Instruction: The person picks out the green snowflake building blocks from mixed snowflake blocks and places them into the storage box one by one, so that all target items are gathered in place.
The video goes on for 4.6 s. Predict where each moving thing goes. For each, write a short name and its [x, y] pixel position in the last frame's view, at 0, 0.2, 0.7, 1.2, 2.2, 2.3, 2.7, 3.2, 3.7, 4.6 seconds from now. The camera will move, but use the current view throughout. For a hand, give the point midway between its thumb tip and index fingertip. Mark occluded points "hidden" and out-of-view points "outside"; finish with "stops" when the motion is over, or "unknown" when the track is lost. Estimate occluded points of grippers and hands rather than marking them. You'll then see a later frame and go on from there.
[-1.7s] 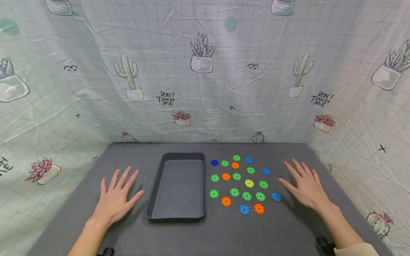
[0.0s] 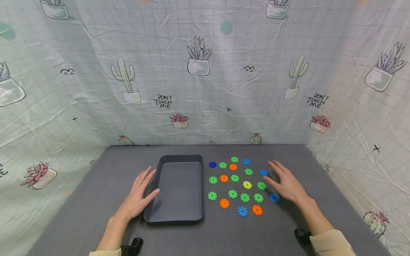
green snowflake block: [261, 186] [261, 186] [261, 186] [261, 186] [261, 186] [261, 186] [261, 186] [261, 185] [262, 185] [246, 175]
right hand: [266, 170] [265, 170] [264, 171] [261, 174] [258, 182] [258, 182] [259, 185] [259, 187] [260, 186] [245, 174]

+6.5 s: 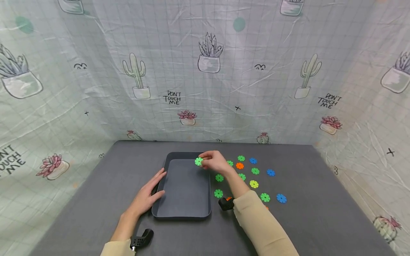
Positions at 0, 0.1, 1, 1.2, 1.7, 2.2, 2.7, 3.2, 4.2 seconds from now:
green snowflake block: [199, 161] [197, 161] [185, 157] [181, 159] [178, 162] [175, 164] stops
right hand: [199, 161] [197, 161] [185, 156] [181, 159] [178, 162] [175, 164] [175, 164] [175, 163] [182, 150]

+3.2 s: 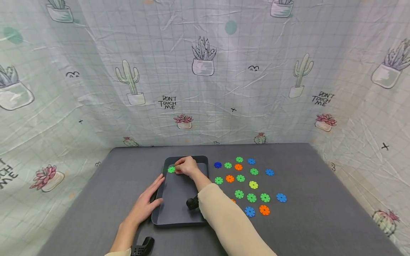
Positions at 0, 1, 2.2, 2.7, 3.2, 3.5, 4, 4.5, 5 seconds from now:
right hand: [173, 167] [179, 154] [222, 167] [240, 171] [254, 177] [258, 181] [260, 188] [263, 191] [263, 196]

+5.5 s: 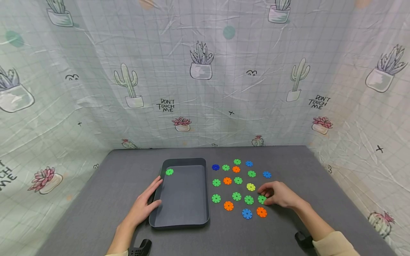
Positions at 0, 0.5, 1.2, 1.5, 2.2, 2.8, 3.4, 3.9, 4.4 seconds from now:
green snowflake block: [262, 200] [263, 199] [259, 194] [251, 189] [221, 177] [200, 171] [185, 171] [176, 173] [172, 175]
right hand: [260, 200] [262, 202] [257, 194] [249, 188] [221, 177] [200, 171] [185, 170] [176, 173] [173, 176]

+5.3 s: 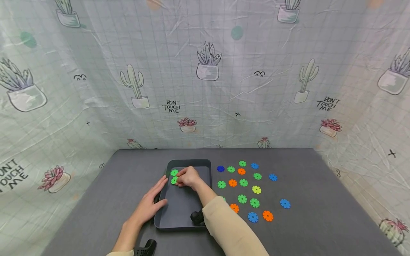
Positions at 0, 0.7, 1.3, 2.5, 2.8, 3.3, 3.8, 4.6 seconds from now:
right hand: [175, 180] [175, 179] [179, 176] [210, 171] [225, 172] [243, 180] [253, 191] [253, 200]

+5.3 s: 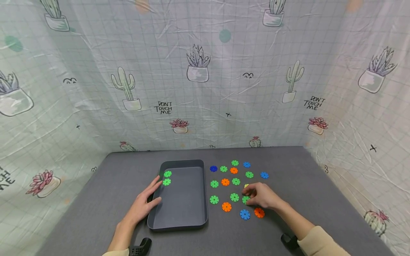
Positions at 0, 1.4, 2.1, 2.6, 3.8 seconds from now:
green snowflake block: [246, 200] [240, 191] [215, 179] [201, 175] [173, 175]
right hand: [244, 201] [238, 191] [215, 179] [199, 175] [172, 175]

